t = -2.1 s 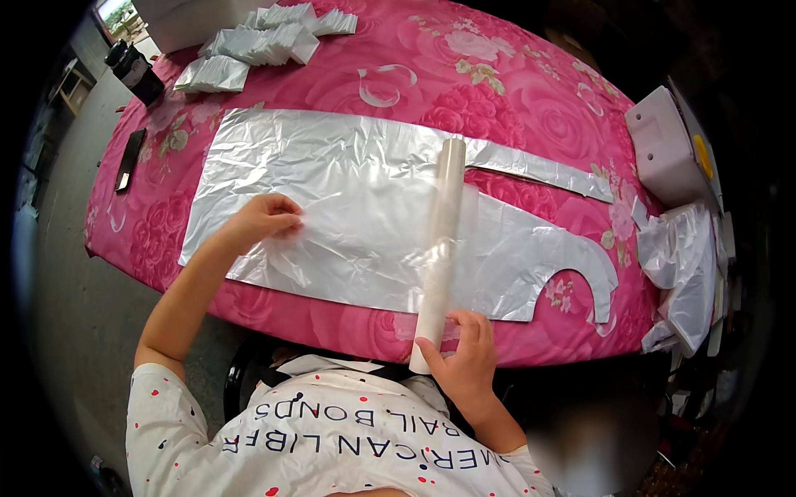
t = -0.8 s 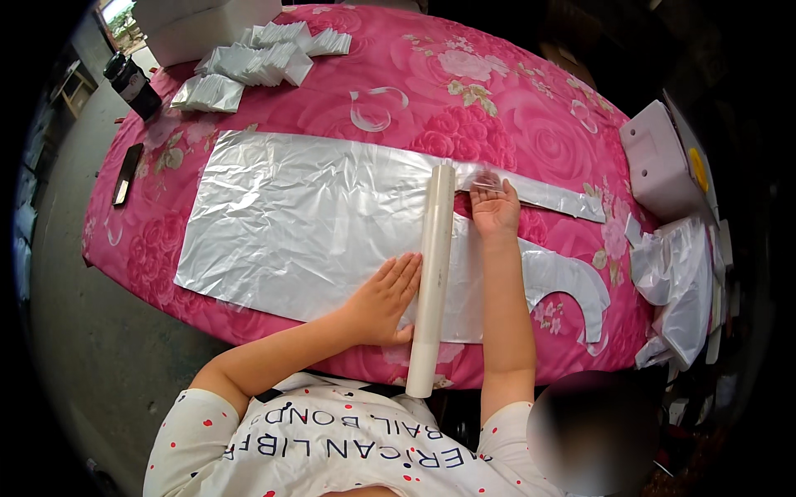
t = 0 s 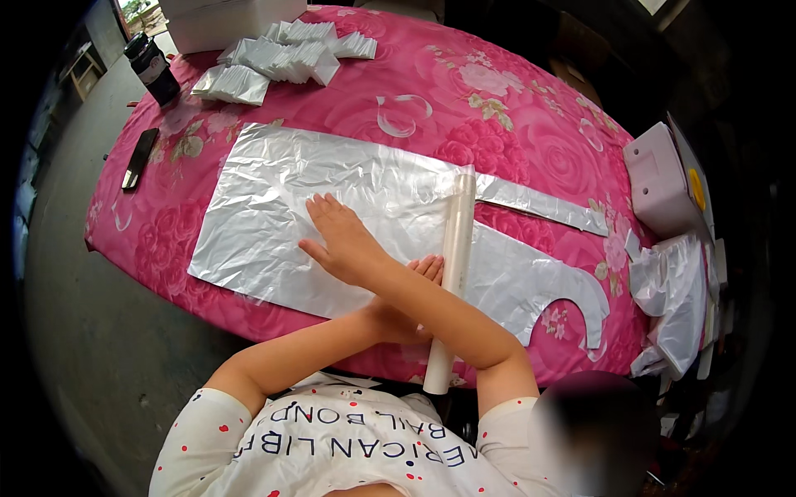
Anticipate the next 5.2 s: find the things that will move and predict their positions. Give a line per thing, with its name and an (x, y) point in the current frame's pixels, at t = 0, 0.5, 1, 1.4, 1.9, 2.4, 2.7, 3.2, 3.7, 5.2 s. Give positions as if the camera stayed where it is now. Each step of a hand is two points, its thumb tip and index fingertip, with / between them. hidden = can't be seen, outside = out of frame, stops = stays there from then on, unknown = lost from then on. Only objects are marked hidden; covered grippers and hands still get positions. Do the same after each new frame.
white plastic tube: (454, 276) (446, 277) (307, 253) (260, 241) (230, 237) (318, 235) (360, 255) (342, 299) (331, 307) (374, 270)
thin translucent plastic apron: (354, 224) (340, 232) (286, 233) (261, 228) (235, 209) (323, 204) (371, 232) (358, 281) (346, 286) (400, 249)
left hand: (436, 320)/(442, 269) (421, 325)/(426, 264) (214, 305)/(205, 269) (224, 337)/(211, 302) (227, 342)/(245, 311) (296, 355)/(317, 344) (314, 340)/(342, 332) (303, 348)/(316, 365) (296, 364)/(306, 375) (344, 315)/(357, 285)
right hand: (309, 241)/(315, 205) (441, 331)/(440, 282) (303, 327)/(279, 278) (243, 279)/(228, 244) (216, 210)/(237, 186) (310, 201)/(304, 185) (350, 230)/(350, 218) (419, 196)/(420, 190) (404, 218)/(404, 224) (438, 178)/(439, 180)

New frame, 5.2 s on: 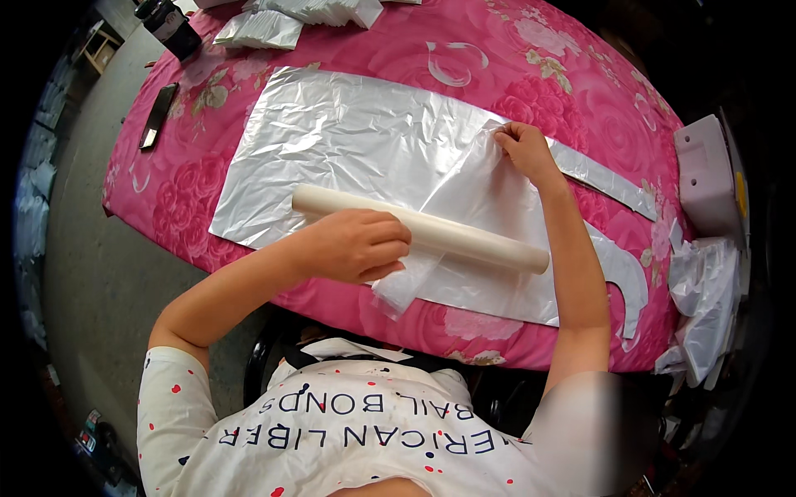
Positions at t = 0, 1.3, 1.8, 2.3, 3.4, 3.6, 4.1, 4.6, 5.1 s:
white plastic tube: (423, 231) (466, 134) stops
thin translucent plastic apron: (448, 209) (434, 225) (428, 281) (425, 293) (446, 198) (445, 191) (433, 261) (447, 205) (441, 200)
left hand: (387, 280)/(403, 247) (395, 346)/(431, 307) (398, 304)/(425, 291) (405, 270)/(432, 243) (431, 253)/(439, 204) (421, 233)/(438, 197) (405, 267)/(434, 240) (422, 220)/(421, 192) (426, 208)/(407, 167)
right hand: (495, 136)/(495, 139) (482, 209)/(463, 182) (453, 284)/(431, 259) (453, 271)/(446, 252) (452, 233)/(455, 197) (458, 230)/(449, 199) (457, 250)/(442, 241) (458, 218)/(460, 228) (455, 197)/(464, 224)

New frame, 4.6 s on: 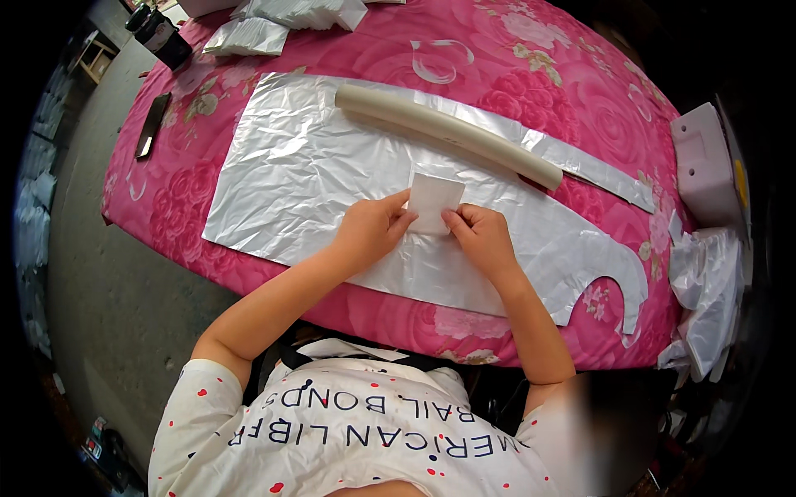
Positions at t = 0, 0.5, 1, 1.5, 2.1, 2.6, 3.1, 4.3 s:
white plastic tube: (453, 132) (453, 132) (453, 132) (453, 132) (453, 132) (453, 132) (453, 132) (461, 146)
thin translucent plastic apron: (434, 204) (428, 199) (433, 198) (426, 197) (430, 195) (427, 183) (318, 297) (444, 69)
left hand: (411, 219)/(409, 191) (414, 207)/(395, 166) (447, 228)/(440, 172) (453, 248)/(431, 170) (398, 273)/(409, 219) (342, 328)/(360, 307) (309, 324)/(320, 322) (345, 288)/(346, 245)
right hand: (447, 216)/(450, 226) (443, 195)/(454, 222) (442, 195)/(452, 218) (443, 224)/(458, 228) (445, 229)/(464, 234) (396, 194)/(406, 163) (287, 333)/(279, 304) (500, 185)/(514, 153)

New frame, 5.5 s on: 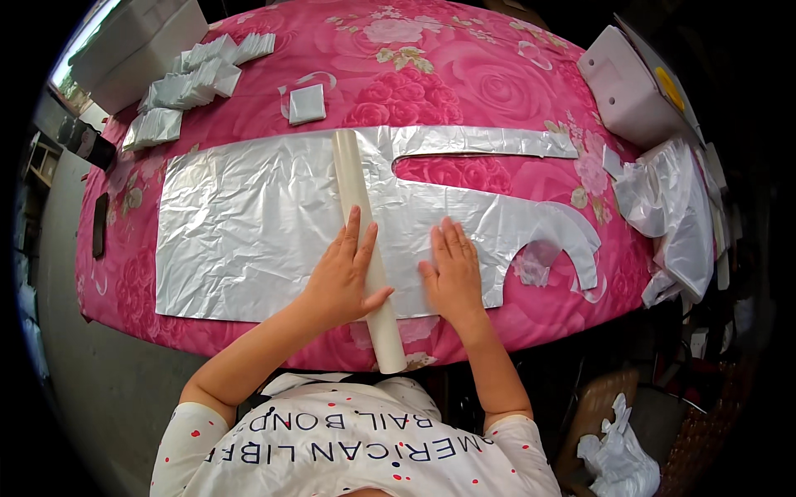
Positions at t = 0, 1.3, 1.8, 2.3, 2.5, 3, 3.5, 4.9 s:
white plastic tube: (366, 248) (383, 248) (380, 248) (380, 248) (382, 248) (390, 250) stops
thin translucent plastic apron: (330, 227) (343, 224) (344, 221) (311, 229) (316, 230) (307, 229) (311, 229) (301, 228)
left hand: (385, 288)/(374, 224) (402, 287)/(400, 228) (407, 284)/(401, 248) (208, 263)/(211, 260) (187, 253)/(187, 238) (369, 278)/(370, 234) unknown
right hand: (429, 264)/(445, 228) (573, 246)/(577, 235) (418, 300)/(428, 289) (391, 331)/(420, 307) (392, 346)/(423, 335) (389, 360)/(411, 359) (442, 287)/(440, 269) (415, 72)/(390, 67)

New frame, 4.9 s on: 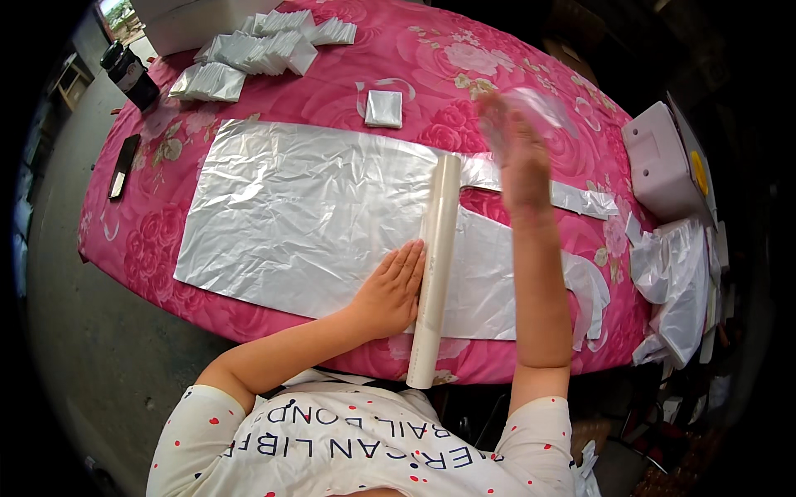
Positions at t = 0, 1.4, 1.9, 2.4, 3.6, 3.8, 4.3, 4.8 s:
white plastic tube: (438, 267) (335, 246) (251, 231) (219, 231) (324, 303) (323, 308) (319, 317) (287, 356)
thin translucent plastic apron: (342, 224) (308, 213) (242, 220) (214, 200) (342, 280) (340, 287) (333, 298) (442, 227)
left hand: (419, 296)/(424, 257) (235, 150)/(272, 155) (209, 315)/(199, 291) (211, 334)/(227, 299) (288, 370)/(295, 357) (284, 377)/(291, 361) (284, 388)/(293, 365) (237, 407)/(252, 385)
right hand: (518, 119)/(493, 104) (267, 364)/(248, 328) (240, 235)/(228, 201) (193, 197)/(215, 167) (429, 188)/(427, 185) (406, 201)/(402, 207) (393, 221)/(398, 228) (507, 171)/(506, 177)

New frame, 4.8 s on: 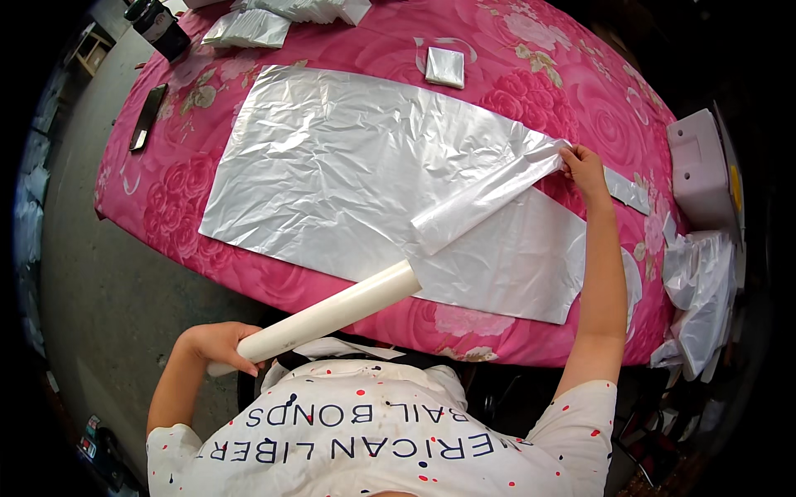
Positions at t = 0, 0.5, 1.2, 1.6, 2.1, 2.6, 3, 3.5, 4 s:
white plastic tube: (317, 321) (430, 224) (433, 225) (548, 205) (439, 168) (451, 140) stops
thin translucent plastic apron: (488, 196) (433, 201) (437, 201) (432, 216) (424, 223) (418, 237) (414, 283) (416, 240) (430, 190)
left hand: (260, 375)/(277, 351) (397, 267)/(415, 241) (412, 346)/(428, 284) (413, 344)/(428, 284) (423, 349)/(430, 294) (381, 330)/(404, 310) (385, 308)/(410, 288) (396, 247)/(402, 195) (418, 261)/(423, 210)
right hand: (559, 148)/(557, 154) (474, 129)/(475, 133) (439, 243)/(445, 200) (538, 228)/(553, 195) (446, 185)/(436, 151) (444, 277)/(421, 262) (434, 269)/(418, 247) (438, 236)/(434, 233) (437, 222)/(447, 211)

